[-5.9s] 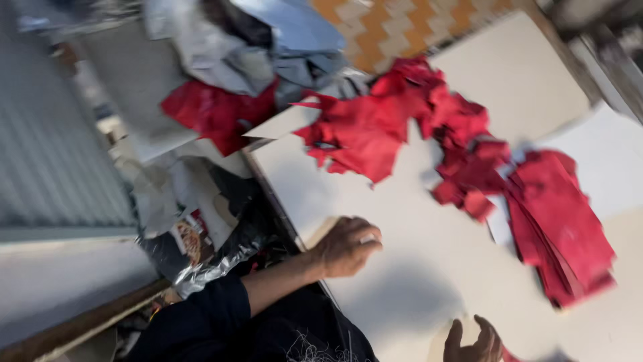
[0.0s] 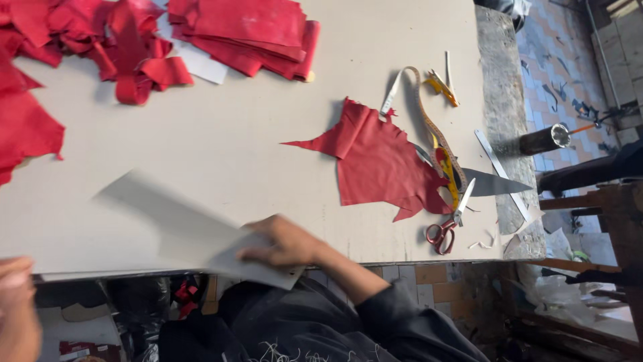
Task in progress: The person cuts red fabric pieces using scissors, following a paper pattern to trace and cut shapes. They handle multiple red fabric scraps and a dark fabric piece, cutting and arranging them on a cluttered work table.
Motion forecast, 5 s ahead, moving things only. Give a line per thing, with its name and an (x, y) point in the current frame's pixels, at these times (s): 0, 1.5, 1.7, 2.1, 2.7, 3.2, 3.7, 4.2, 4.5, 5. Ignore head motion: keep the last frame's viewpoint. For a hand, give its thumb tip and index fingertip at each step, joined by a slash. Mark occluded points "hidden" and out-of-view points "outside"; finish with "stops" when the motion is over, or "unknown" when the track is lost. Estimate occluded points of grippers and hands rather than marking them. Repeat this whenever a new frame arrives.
irregular red fabric piece with a pointed tail: (374, 161) (184, 167) (188, 165) (188, 165) (253, 180) (188, 173) (211, 200) (223, 202) (218, 201) (208, 199)
white pattern template with green printed back: (196, 229) (388, 172) (432, 162) (429, 151) (331, 161) (267, 194) (199, 191) (190, 184) (205, 185) (212, 188)
left hand: (57, 256)/(53, 252) (198, 186)/(175, 150) (209, 178)/(170, 140) (289, 177)/(288, 156) (189, 156)/(165, 141) (120, 168)/(98, 153) (220, 207)/(222, 177) (220, 192)/(213, 159) (236, 196)/(228, 163) (246, 203)/(250, 171)
right hand: (248, 259)/(245, 244) (385, 175)/(378, 167) (429, 170)/(432, 158) (417, 180)/(419, 171) (354, 183)/(351, 172) (277, 199)/(277, 200) (285, 201)/(290, 193) (316, 195)/(324, 184) (337, 191)/(347, 181) (257, 156)/(267, 151)

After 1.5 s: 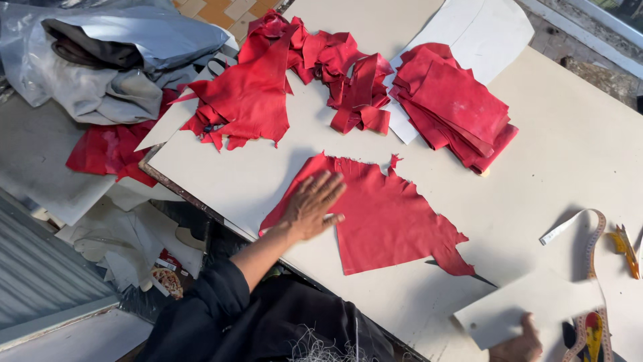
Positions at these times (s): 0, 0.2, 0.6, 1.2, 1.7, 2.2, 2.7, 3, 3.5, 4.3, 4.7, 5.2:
irregular red fabric piece with a pointed tail: (370, 213) (374, 214) (374, 214) (400, 243) (354, 208) (353, 235) (358, 241) (353, 236) (346, 230) stops
white pattern template with green printed back: (527, 307) (593, 332) (605, 326) (485, 271) (401, 258) (352, 226) (346, 214) (354, 221) (356, 224) (358, 226) (353, 224) (362, 223)
left hand: (348, 218)/(347, 181) (359, 216)/(349, 172) (423, 252)/(432, 233) (356, 191)/(347, 173) (311, 178)/(306, 162) (356, 245)/(371, 222) (359, 231)/(369, 202) (369, 241)/(378, 211) (371, 250)/(390, 226) (379, 256)/(397, 231) (378, 254)/(391, 226) (307, 175)/(294, 169)
right hand: (519, 305)/(511, 290) (579, 335)/(589, 324) (566, 342)/(574, 334) (494, 302)/(495, 290) (404, 266)/(402, 266) (410, 273)/(417, 267) (441, 284)/(452, 277) (459, 290)/(475, 287) (404, 218)/(415, 218) (408, 231)/(418, 229) (406, 231)/(413, 227) (339, 229)/(352, 200)

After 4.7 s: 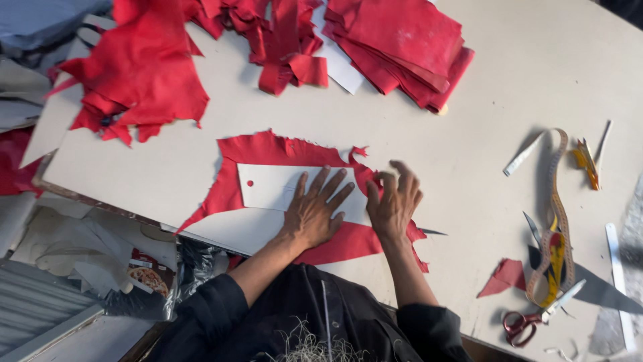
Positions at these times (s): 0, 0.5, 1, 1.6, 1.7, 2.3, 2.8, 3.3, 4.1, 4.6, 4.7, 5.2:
white pattern template with green printed back: (306, 191) (312, 190) (312, 190) (312, 190) (312, 190) (316, 192) (323, 186) (323, 189) (318, 185) stops
left hand: (340, 215)/(349, 183) (244, 147)/(227, 144) (231, 146)/(208, 150) (301, 191)/(282, 147) (279, 179)/(256, 138) (325, 231)/(327, 197) (331, 226)/(335, 192) (230, 194)/(237, 171) (335, 239)/(341, 205) (310, 198)/(318, 172) (293, 183)/(300, 163) (274, 198)/(276, 176)
right hand: (365, 186)/(371, 180) (294, 199)/(301, 165) (295, 202)/(303, 170) (293, 199)/(302, 165) (292, 197)/(301, 164) (379, 235)/(387, 218) (384, 231)/(388, 218) (398, 233)/(400, 218) (384, 235)/(392, 223) (418, 235)/(420, 224) (408, 234)/(410, 223) (383, 231)/(392, 212)

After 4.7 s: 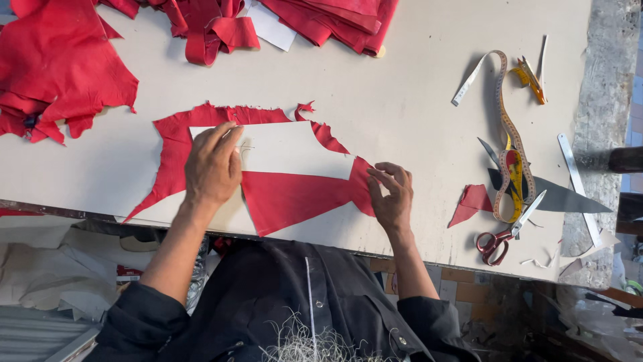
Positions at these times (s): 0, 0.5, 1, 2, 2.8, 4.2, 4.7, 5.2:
small pale tailor's chalk: (382, 51) (382, 51) (382, 51) (382, 51) (389, 53) (198, 126) (314, 122) (332, 131)
left hand: (242, 149)/(245, 127) (229, 170)/(226, 148) (232, 171)/(228, 152) (258, 165)/(236, 151) (267, 157)/(246, 136) (287, 188)/(272, 149) (292, 186)/(280, 148) (299, 178)/(315, 150)
right hand: (370, 180)/(369, 169) (345, 182)/(350, 162) (347, 183)/(352, 167) (495, 199)/(535, 185) (375, 52)/(384, 32) (195, 126)/(182, 119) (315, 123)/(306, 116) (327, 129)/(330, 122)

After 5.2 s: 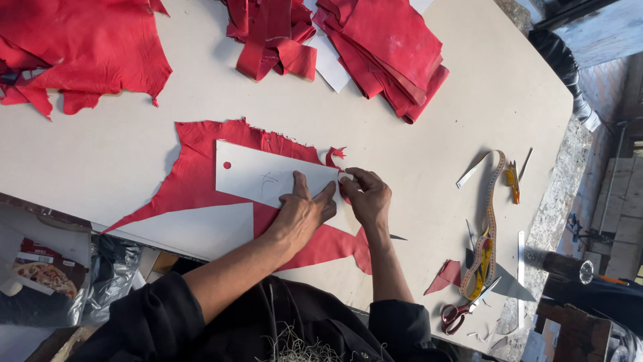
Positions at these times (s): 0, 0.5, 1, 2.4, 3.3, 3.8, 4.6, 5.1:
small pale tailor's chalk: (345, 178) (347, 190) (344, 190) (361, 212) (362, 247) (221, 196) (390, 255) (426, 265)
left hand: (302, 216)/(325, 192) (297, 221)/(336, 209) (298, 223)/(336, 210) (292, 237)/(341, 214) (304, 208)/(338, 195) (227, 161)/(254, 157) (244, 159)/(268, 156) (226, 190)/(256, 142)
right hand: (345, 178)/(348, 170) (345, 190)/(346, 180) (345, 192)/(347, 183) (364, 212)/(362, 205) (357, 252)/(363, 243) (220, 195)/(218, 185) (393, 258)/(394, 249) (453, 306)/(461, 305)

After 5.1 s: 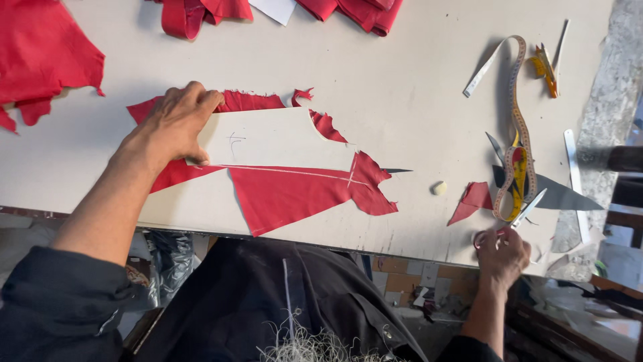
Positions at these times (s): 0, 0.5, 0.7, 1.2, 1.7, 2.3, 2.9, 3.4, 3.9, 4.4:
irregular red fabric piece with a pointed tail: (259, 166) (259, 166) (259, 166) (259, 166) (257, 157) (257, 157) (246, 171) (247, 171) stops
white pattern template with green printed back: (269, 140) (398, 17) (376, 79) stops
red-handled scissors: (507, 228) (512, 230) (501, 247) (361, 286) (336, 237) (342, 235) (408, 222) (396, 228) (383, 230) (354, 218)
small red fabric offcut: hidden hidden hidden hidden (370, 193) (370, 193) (411, 206) stops
left hand: (206, 161)/(221, 104) (324, 50)/(323, 8) (329, 187)/(329, 182) (313, 216)/(314, 212) (315, 215)/(316, 212) (316, 214)/(316, 212) (314, 240)/(309, 239) (334, 222)/(336, 220) (336, 222)/(337, 221) (335, 229)/(335, 223)
right hand: (489, 228)/(500, 226) (491, 236)/(487, 235) (493, 251)/(483, 250) (374, 316)/(367, 321) (328, 263)/(320, 274) (335, 247)/(328, 267) (396, 243)/(397, 258) (406, 243)/(415, 244) (388, 248)/(406, 256) (356, 241)/(375, 253)

